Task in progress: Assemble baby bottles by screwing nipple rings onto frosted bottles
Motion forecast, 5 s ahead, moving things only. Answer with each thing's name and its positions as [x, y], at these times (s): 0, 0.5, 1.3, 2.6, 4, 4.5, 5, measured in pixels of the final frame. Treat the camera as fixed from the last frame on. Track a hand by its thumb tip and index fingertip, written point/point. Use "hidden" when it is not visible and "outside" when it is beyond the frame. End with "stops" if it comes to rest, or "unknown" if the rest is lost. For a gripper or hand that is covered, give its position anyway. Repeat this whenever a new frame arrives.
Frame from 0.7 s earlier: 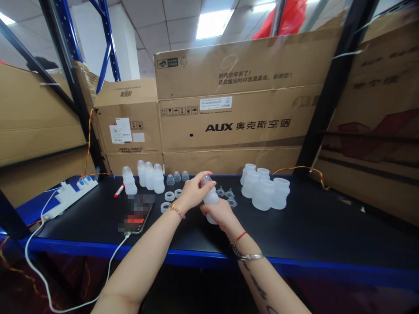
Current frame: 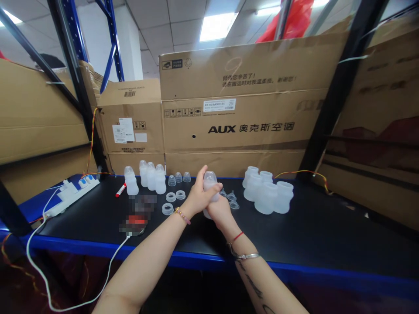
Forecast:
frosted baby bottle with nipple ring: [211, 199] [201, 184] [144, 180] stops
clear dome cap: [209, 179] [197, 169] [142, 166] stops
translucent screw ring: [207, 191] [207, 191] [207, 191] [207, 191] [194, 186] [211, 190] [208, 194]
clear silicone nipple: hidden hidden [212, 198] [212, 198] [206, 188] [213, 191] [209, 195]
left hand: [220, 184]/[210, 170] [205, 180]/[199, 171] [150, 178]/[142, 170] [206, 199]/[206, 188] [196, 186]/[196, 184] [206, 179]/[212, 182] [208, 188]/[210, 181]
right hand: [200, 198]/[200, 198] [202, 205]/[210, 202] [229, 217]/[232, 221] [242, 212]/[246, 217] [205, 185]/[209, 191] [212, 184]/[212, 187] [208, 189]/[209, 190]

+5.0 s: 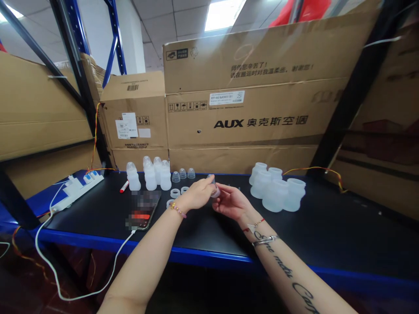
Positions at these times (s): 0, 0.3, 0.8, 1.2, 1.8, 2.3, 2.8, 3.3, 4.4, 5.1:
translucent screw ring: [215, 190] [216, 188] [222, 193] [214, 189] [207, 185] [208, 186] [208, 185] stops
clear silicone nipple: [215, 192] [216, 189] [222, 192] [214, 189] [208, 185] [208, 186] [209, 185] stops
left hand: [215, 184]/[217, 177] [217, 181]/[217, 184] [222, 188]/[222, 191] [213, 185]/[214, 185] [206, 180]/[208, 182] [209, 191]/[212, 186] [206, 183]/[209, 184] [207, 188]/[211, 183] [202, 180]/[207, 181] [206, 182]/[211, 182]
right hand: [215, 185]/[216, 187] [217, 184]/[217, 185] [220, 184]/[221, 188] [214, 185]/[210, 188] [207, 181]/[207, 194] [208, 188]/[210, 193] [210, 186]/[208, 194] [211, 184]/[209, 191] stops

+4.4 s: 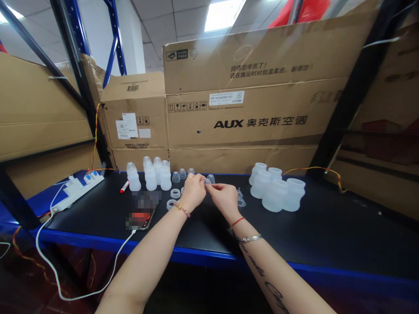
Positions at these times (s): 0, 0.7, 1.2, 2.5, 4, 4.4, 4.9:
left hand: [202, 180]/[207, 181] [206, 182]/[210, 182] [204, 184]/[211, 179] [200, 178]/[204, 181] [207, 187]/[210, 189] [202, 180]/[206, 183] [198, 179]/[202, 180]
right hand: [207, 185]/[206, 189] [208, 184]/[207, 192] [208, 183]/[208, 186] [206, 182]/[208, 189] [206, 188]/[208, 194] [206, 184]/[211, 192] [254, 185]/[302, 182]

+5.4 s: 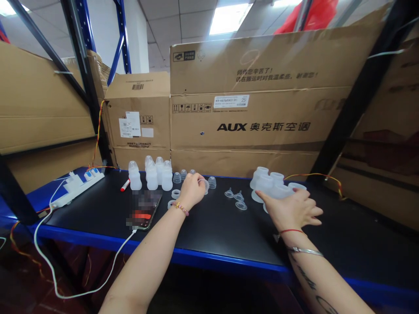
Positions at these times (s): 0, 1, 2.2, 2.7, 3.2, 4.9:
translucent screw ring: [205, 186] [208, 178] [213, 185] [211, 184] stops
clear silicone nipple: [205, 186] [208, 176] [213, 181] [211, 181] stops
frosted baby bottle body: [278, 198] [215, 201] [213, 200] [210, 200] stops
left hand: [201, 180]/[204, 181] [209, 180]/[211, 173] [222, 190]/[220, 180] [218, 190]/[219, 178] [217, 185]/[217, 173] [218, 188]/[211, 168]
right hand: [258, 189]/[293, 187] [205, 191]/[213, 189] [205, 190]/[205, 189] [202, 200]/[204, 195] stops

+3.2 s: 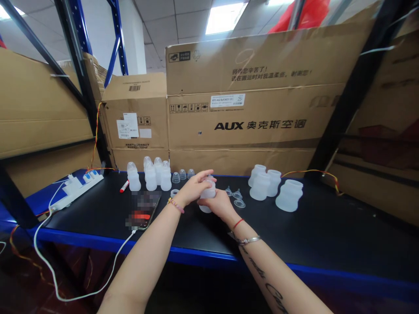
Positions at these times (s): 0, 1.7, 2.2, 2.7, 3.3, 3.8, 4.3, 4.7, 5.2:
clear dome cap: [211, 182] [211, 182] [211, 182] [211, 182] [211, 182] [211, 182] [211, 181] [208, 176] [203, 169]
left hand: [215, 184]/[215, 172] [216, 188]/[208, 167] [214, 190]/[213, 175] [216, 190]/[213, 176] [218, 190]/[214, 178] [191, 167]/[193, 166] [213, 179]/[209, 167] [214, 180]/[210, 169] [209, 172]/[207, 159]

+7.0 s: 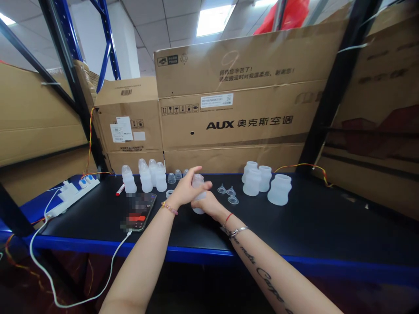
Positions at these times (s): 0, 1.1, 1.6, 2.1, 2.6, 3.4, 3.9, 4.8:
translucent screw ring: [198, 186] [199, 186] [189, 174] [157, 163] [129, 174] [128, 176] stops
frosted baby bottle body: [198, 201] [199, 200] [192, 187] [155, 176] [131, 186] [131, 189] stops
clear dome cap: [198, 181] [199, 180] [188, 168] [157, 157] [129, 168] [126, 171] stops
left hand: [209, 183]/[202, 168] [207, 197]/[203, 189] [196, 179]/[191, 174] [161, 166]/[153, 160] [136, 177]/[124, 171] [139, 183]/[123, 177] [140, 183]/[123, 177] [193, 181]/[194, 172]
right hand: [192, 205]/[193, 199] [190, 204]/[192, 198] [189, 203]/[195, 192] [203, 193]/[207, 194] [209, 201]/[209, 200] [209, 202]/[209, 200] [209, 202]/[208, 201] [213, 202]/[213, 202]

